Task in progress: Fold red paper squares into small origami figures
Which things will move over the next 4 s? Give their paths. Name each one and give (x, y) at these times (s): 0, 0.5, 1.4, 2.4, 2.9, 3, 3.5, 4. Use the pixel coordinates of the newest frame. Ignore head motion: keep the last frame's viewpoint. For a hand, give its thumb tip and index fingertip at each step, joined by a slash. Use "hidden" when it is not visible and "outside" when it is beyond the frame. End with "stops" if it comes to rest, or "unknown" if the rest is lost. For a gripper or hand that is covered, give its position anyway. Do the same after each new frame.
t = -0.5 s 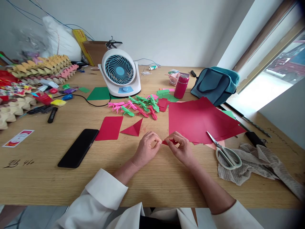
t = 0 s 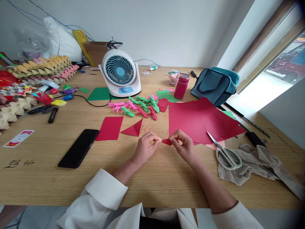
small folded red origami paper: (166, 141) (166, 142) (167, 139) (165, 138) (162, 141) (162, 141) (159, 136) (158, 137)
left hand: (160, 139)/(161, 143) (162, 141)/(160, 145) (163, 144)/(164, 145) (163, 142)/(162, 139) (166, 145)/(163, 144) (165, 145)/(162, 144) (161, 140)/(159, 141) (162, 140)/(160, 139)
right hand: (170, 138)/(172, 142) (166, 141)/(166, 144) (169, 136)/(170, 132) (166, 139)/(168, 135) (166, 141)/(168, 143) (165, 142)/(167, 144) (175, 136)/(175, 141) (176, 137)/(175, 140)

